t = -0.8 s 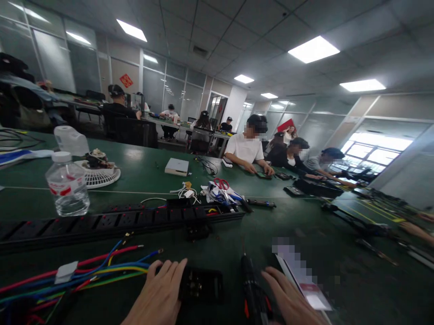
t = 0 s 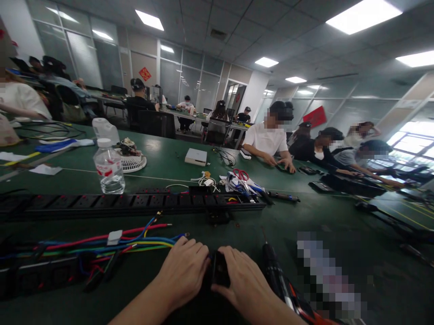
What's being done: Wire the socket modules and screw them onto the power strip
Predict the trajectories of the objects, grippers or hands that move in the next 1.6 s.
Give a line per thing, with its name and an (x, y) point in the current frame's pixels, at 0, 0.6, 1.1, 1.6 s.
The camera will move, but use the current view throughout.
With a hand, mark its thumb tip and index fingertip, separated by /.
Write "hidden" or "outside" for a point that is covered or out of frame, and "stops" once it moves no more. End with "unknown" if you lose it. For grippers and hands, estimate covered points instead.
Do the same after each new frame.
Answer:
blue and yellow wires with ring terminals: (163, 242) (154, 243) stops
left hand: (205, 255)/(204, 263) (205, 250)/(198, 256) (205, 250)/(199, 256) (206, 261)/(198, 264)
right hand: (221, 289)/(219, 259) (217, 277)/(217, 251) (217, 278)/(220, 255) (225, 285)/(217, 260)

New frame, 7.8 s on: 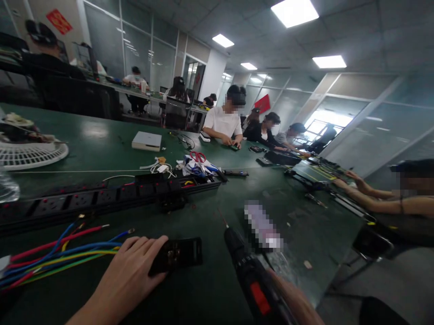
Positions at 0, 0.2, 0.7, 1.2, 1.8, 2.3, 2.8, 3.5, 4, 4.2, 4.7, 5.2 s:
black socket module: (178, 255) (176, 257) (176, 259) (159, 257) (187, 256) (172, 249) (175, 241) (175, 241) (175, 241) (175, 241) (181, 252) (168, 259)
black and orange cordless drill: hidden (238, 275) (227, 265) (228, 253) stops
blue and yellow wires with ring terminals: (103, 250) (102, 252) (106, 252) (100, 247) (93, 248) stops
left hand: (159, 266)/(166, 241) (161, 267)/(166, 242) (161, 270)/(166, 244) (151, 270)/(163, 242) (158, 257)/(155, 257) (154, 253)/(154, 256) (153, 255)/(159, 253) (157, 261)/(154, 260) (155, 252)/(153, 256) (155, 252)/(153, 255) (155, 249)/(154, 253) (153, 251)/(156, 251)

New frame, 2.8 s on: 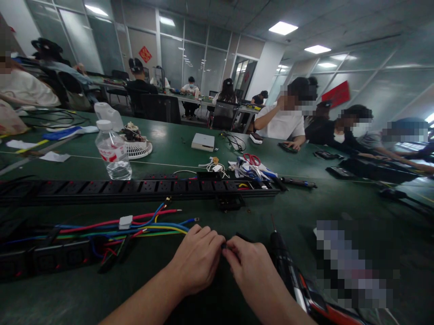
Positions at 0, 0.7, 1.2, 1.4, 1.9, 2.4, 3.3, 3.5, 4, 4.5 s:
black socket module: (247, 239) (247, 239) (247, 239) (247, 239) (252, 258) (240, 260) (242, 260) (239, 260) stops
left hand: (220, 250)/(224, 249) (223, 257)/(219, 255) (221, 247)/(217, 250) (221, 247)/(218, 250) (221, 245)/(219, 248) (220, 246)/(220, 247) (218, 244)/(221, 247) (216, 245)/(220, 247) (215, 245)/(220, 245) (213, 242)/(214, 246)
right hand: (228, 248)/(226, 253) (239, 258)/(224, 257) (237, 301)/(221, 281) (251, 264)/(249, 235) (264, 269)/(248, 241) (252, 274)/(240, 245) (247, 276)/(237, 245) (245, 276)/(235, 246) (243, 276)/(232, 243) (244, 274)/(231, 244)

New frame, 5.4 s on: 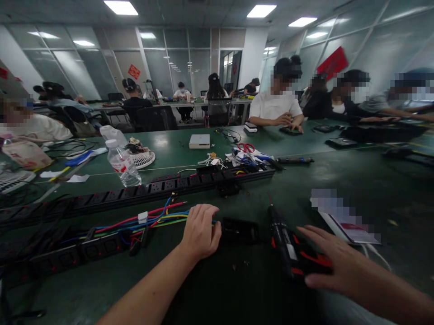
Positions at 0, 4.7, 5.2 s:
left hand: (218, 224)/(221, 214) (202, 205)/(205, 204) (201, 205)/(202, 201)

